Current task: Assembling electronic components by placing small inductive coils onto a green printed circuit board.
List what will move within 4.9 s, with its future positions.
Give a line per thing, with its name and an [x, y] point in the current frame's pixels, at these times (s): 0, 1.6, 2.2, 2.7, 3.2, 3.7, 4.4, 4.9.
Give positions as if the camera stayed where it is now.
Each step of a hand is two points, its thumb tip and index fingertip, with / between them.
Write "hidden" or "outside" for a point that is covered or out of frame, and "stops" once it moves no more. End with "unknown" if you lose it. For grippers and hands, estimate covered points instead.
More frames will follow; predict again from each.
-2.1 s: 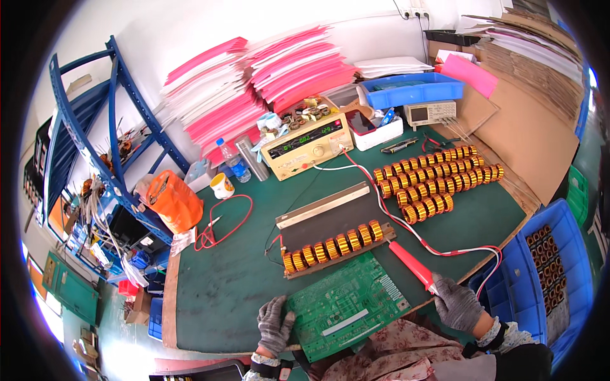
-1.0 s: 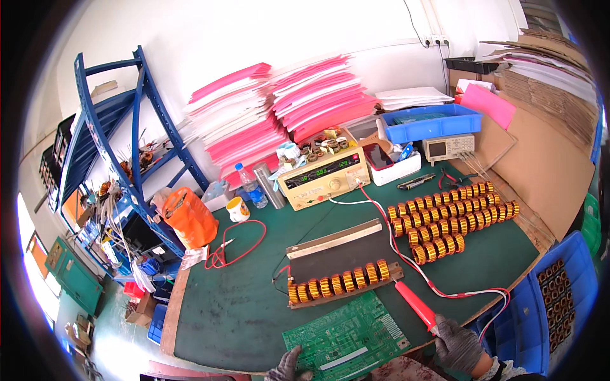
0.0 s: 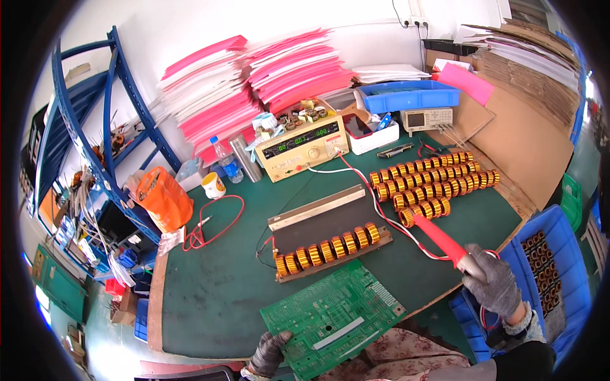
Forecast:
red high-voltage test probe: [450, 248] [397, 236] stops
copper toroidal coil: [373, 232] [385, 291] [456, 207] stops
copper toroidal coil: [361, 237] [361, 237] [361, 237] [361, 237] [367, 238] [394, 286] [388, 289] [382, 293]
right hand: [465, 281]/[466, 248] [378, 295]/[380, 287] [452, 219]/[456, 197] [452, 216]/[457, 192] [367, 251]/[364, 229] [386, 289]/[386, 284] [380, 291]/[379, 287] [379, 295]/[377, 289]

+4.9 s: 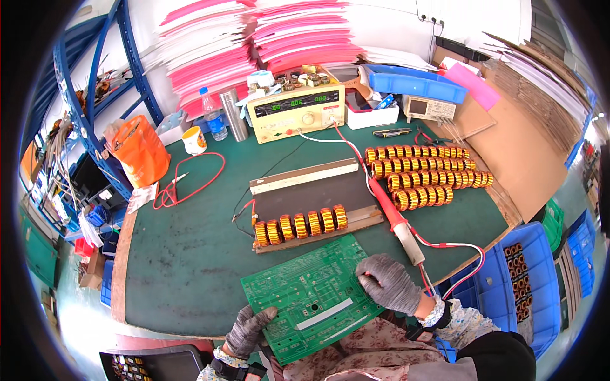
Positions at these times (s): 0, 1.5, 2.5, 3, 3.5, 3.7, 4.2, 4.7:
copper toroidal coil: [370, 276] [454, 193] stops
copper toroidal coil: [340, 217] [340, 217] [340, 217] [346, 218] [377, 269] [375, 271] [419, 228] [461, 193]
left hand: [274, 311]/[280, 305] [272, 312]/[276, 304] [273, 313]/[276, 305] [257, 305]/[265, 299] [274, 312]/[280, 304] [276, 314]/[281, 305] [267, 318]/[273, 305] [264, 313]/[269, 304]
right hand: [364, 278]/[363, 271] [449, 202]/[457, 186] [450, 205]/[459, 186] [342, 229]/[340, 202] [368, 272]/[369, 267] [365, 277]/[367, 267] [413, 243]/[418, 221] [456, 205]/[465, 183]

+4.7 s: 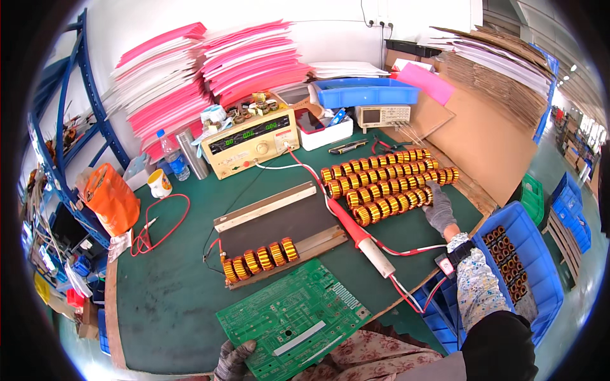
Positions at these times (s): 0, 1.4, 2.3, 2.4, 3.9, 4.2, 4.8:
green printed circuit board: [292, 320] [293, 318] [294, 317] [293, 317] [296, 305] [293, 309] [294, 321]
copper toroidal coil: [289, 250] [313, 244] [348, 282] [349, 279] hidden [334, 287] [347, 285]
left hand: [249, 346]/[253, 335] [267, 331]/[275, 320] [264, 330]/[271, 319] [264, 331]/[271, 319] [271, 315]/[271, 309] [270, 317]/[271, 309] [264, 339]/[268, 328]
right hand: [425, 207]/[430, 183] [324, 246]/[315, 222] [351, 272]/[345, 268] [352, 270]/[347, 267] unknown

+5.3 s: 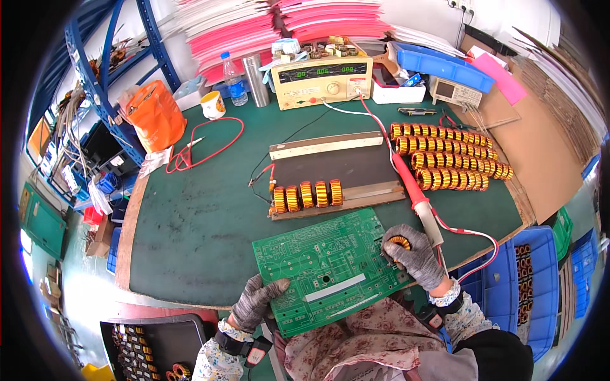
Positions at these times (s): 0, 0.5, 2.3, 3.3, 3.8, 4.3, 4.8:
green printed circuit board: [326, 270] [324, 269] [332, 262] [325, 262] [322, 264] [312, 272] [322, 271]
copper toroidal coil: [398, 247] [385, 261] hidden hidden hidden hidden [490, 182]
copper toroidal coil: [335, 192] [335, 192] [350, 186] hidden hidden [383, 234] [395, 248]
left hand: [285, 281]/[290, 273] [284, 281]/[289, 275] [306, 264]/[310, 253] [296, 270]/[301, 260] [295, 270]/[299, 265] [281, 284]/[286, 270] [282, 280]/[288, 276]
right hand: [389, 245]/[389, 241] [375, 270]/[376, 250] [364, 190]/[348, 153] unknown

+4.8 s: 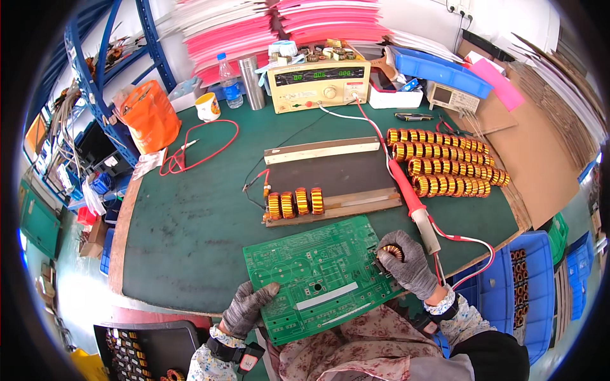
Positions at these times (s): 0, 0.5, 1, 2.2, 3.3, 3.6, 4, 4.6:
copper toroidal coil: [392, 254] [376, 266] [487, 186] [485, 190] [493, 191] stops
copper toroidal coil: [316, 200] [316, 200] [316, 200] [316, 200] [389, 251] [370, 262] [426, 231] [493, 191]
left hand: [277, 287]/[283, 282] [275, 287]/[281, 281] [263, 288]/[267, 282] [257, 292]/[261, 283] [271, 284]/[277, 276] [272, 287]/[278, 277] [264, 288]/[271, 281] [262, 290]/[266, 275]
right hand: [382, 253]/[386, 246] [368, 270]/[370, 255] [478, 191]/[490, 178] [484, 199]/[495, 182] [379, 255]/[381, 247] [365, 269]/[368, 253] [414, 243]/[424, 215] [490, 200]/[495, 182]

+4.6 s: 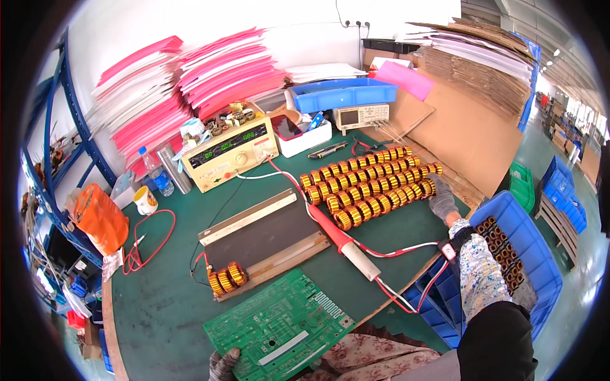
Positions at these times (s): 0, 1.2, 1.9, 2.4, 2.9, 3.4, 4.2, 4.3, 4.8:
copper toroidal coil: [236, 273] [324, 288] [322, 313] [450, 178] [435, 186] stops
copper toroidal coil: [226, 280] [226, 280] [226, 280] [226, 280] [226, 280] [227, 282] [321, 301] [315, 307] [343, 270]
right hand: [433, 194]/[431, 176] [321, 291]/[323, 281] [327, 327]/[316, 303] [446, 182]/[450, 166] [433, 191]/[432, 169] [242, 289]/[227, 262] [317, 302]/[318, 298] [313, 307]/[312, 299] [341, 279]/[341, 260]

